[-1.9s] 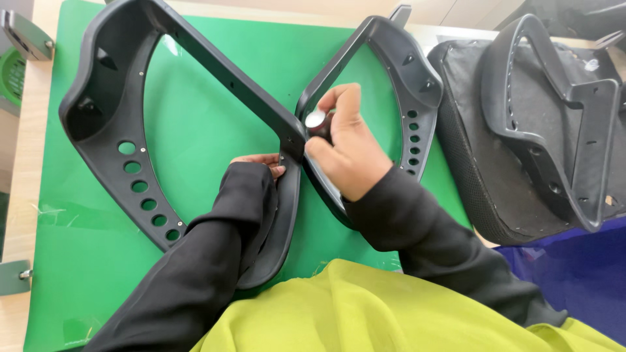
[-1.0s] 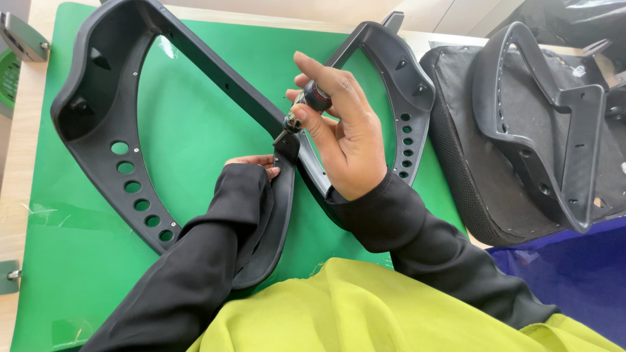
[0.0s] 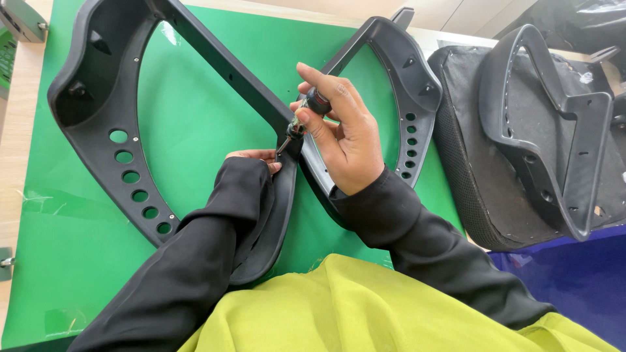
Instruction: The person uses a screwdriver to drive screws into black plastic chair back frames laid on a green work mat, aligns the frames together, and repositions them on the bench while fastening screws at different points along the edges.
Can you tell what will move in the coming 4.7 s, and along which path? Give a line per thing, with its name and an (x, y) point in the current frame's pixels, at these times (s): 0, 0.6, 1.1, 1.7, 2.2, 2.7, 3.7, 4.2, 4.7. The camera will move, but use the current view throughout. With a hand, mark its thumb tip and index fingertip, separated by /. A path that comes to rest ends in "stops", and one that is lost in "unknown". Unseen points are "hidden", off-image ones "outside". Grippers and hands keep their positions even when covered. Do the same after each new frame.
screwdriver with black and red handle: (301, 119) (292, 122) (292, 114) (305, 118) (299, 127) (308, 123) (303, 120) (312, 111) (315, 112)
right hand: (302, 114)/(302, 68) (290, 120)/(279, 73) (290, 104)/(284, 52) (302, 102)/(297, 66) (301, 116)/(297, 70) (309, 103)/(314, 55) (310, 99)/(305, 70) (333, 91)/(321, 55) (320, 87)/(325, 52)

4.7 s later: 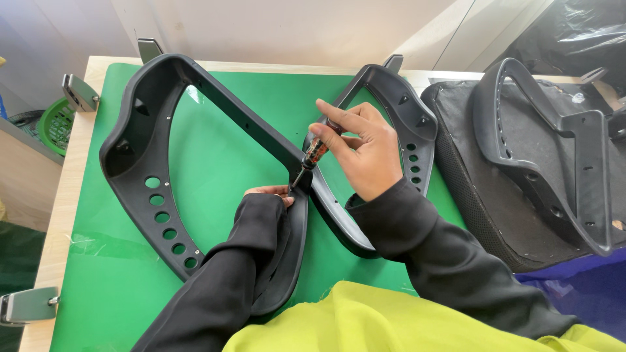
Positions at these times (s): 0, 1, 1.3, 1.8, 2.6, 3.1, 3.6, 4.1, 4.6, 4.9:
screwdriver with black and red handle: (314, 152) (305, 162) (306, 155) (306, 154) (305, 158) (306, 156) (300, 164) (302, 156) (315, 149) (314, 146)
right hand: (317, 131)/(318, 102) (308, 151)/(304, 123) (324, 147)/(311, 117) (321, 148)/(310, 114) (308, 140)/(303, 112) (311, 144)/(299, 116) (308, 155)/(296, 126) (308, 142)/(300, 117) (324, 132)/(319, 100) (330, 135)/(318, 104)

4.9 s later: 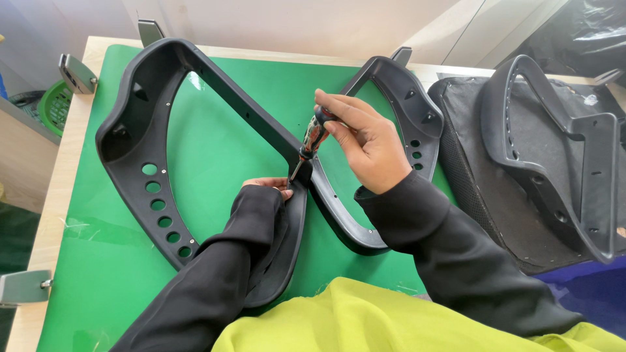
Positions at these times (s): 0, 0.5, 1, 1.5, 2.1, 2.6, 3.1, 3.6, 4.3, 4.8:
screwdriver with black and red handle: (313, 138) (316, 142) (320, 149) (305, 153) (325, 159) (415, 165) (431, 226) (424, 198) (403, 178) (402, 161)
black plastic chair frame with holes: (417, 133) (417, 133) (417, 133) (417, 133) (417, 133) (417, 133) (417, 133) (420, 132) (400, 117) (406, 107)
left hand: (289, 191)/(287, 179) (290, 190)/(286, 178) (287, 189)/(285, 178) (285, 187)/(284, 176) (283, 186)/(282, 178) (232, 177)/(227, 177) (291, 157)/(287, 151) (299, 135)/(290, 130) (311, 131)/(298, 116) (278, 170)/(255, 149)
right hand: (330, 127)/(318, 95) (332, 133)/(323, 87) (320, 134)/(327, 101) (300, 147)/(302, 105) (329, 147)/(339, 121) (459, 128)/(452, 111) (425, 170)/(424, 170) (399, 190)/(413, 181) (386, 176)/(378, 170) (385, 165)/(385, 149)

